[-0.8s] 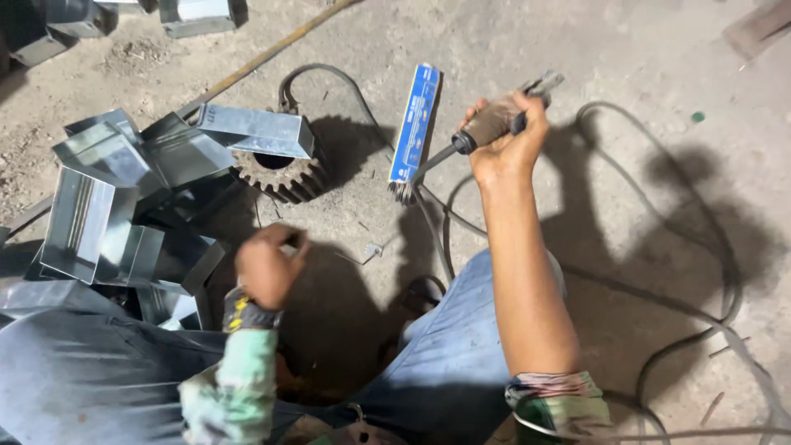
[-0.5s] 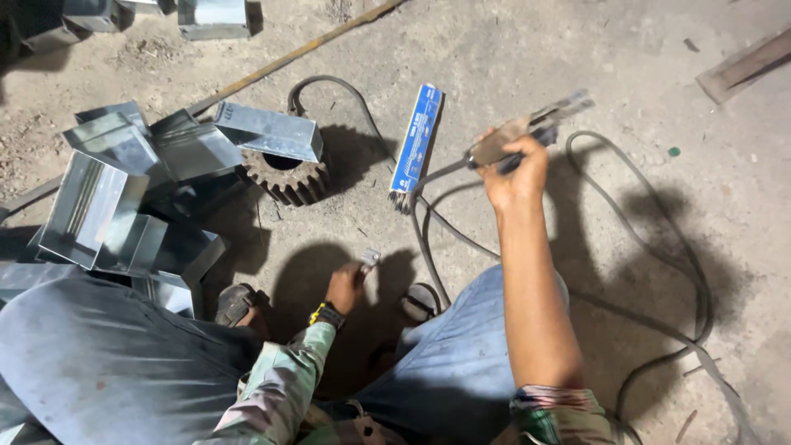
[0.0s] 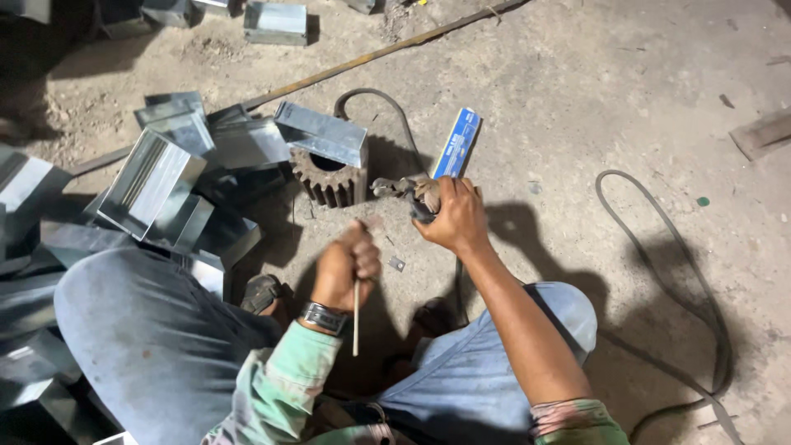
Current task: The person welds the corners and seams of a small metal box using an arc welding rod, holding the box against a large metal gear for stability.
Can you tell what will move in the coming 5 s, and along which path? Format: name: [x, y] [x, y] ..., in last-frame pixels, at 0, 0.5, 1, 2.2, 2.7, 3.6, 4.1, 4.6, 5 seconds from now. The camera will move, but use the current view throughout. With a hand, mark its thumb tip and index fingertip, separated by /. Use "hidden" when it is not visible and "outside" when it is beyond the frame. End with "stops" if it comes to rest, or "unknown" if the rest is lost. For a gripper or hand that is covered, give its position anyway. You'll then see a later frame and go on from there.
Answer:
welding electrode holder: [415, 194] [434, 202] [443, 201] [438, 210] [494, 185] [429, 179] stops
thin welding rod: [357, 297] [292, 183] [304, 202] [335, 123] [443, 98] [386, 139] [407, 150] [401, 147] [397, 142]
small galvanized metal box: [321, 133] [321, 133] [321, 133] [321, 133] [325, 150] [323, 155] [339, 139] stops
left hand: [352, 218]/[377, 220] [284, 185]/[277, 180] [307, 205]/[299, 197] [283, 126]/[277, 127] [325, 147]/[322, 97] [309, 160]/[322, 136] [275, 175]/[265, 134] [246, 181]/[231, 153] [253, 181]/[237, 155]
right hand: [418, 215]/[438, 179] [420, 219]/[439, 191] [426, 214]/[441, 197] [409, 237]/[423, 209] [464, 189]/[493, 183] [406, 182]/[445, 174] [412, 182]/[441, 184] [414, 179]/[437, 182] [411, 176]/[433, 180]

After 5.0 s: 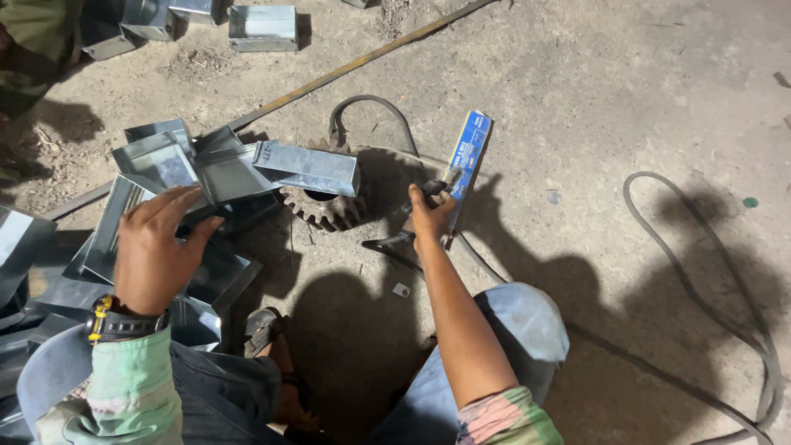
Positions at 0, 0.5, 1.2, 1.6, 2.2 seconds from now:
thin welding rod: [393, 151] [399, 158] [400, 160] [401, 162] [409, 157]
right hand: [409, 187]/[435, 189] [408, 190]/[439, 195] [408, 194]/[436, 195] [407, 191]/[435, 198] [423, 189]/[449, 200]

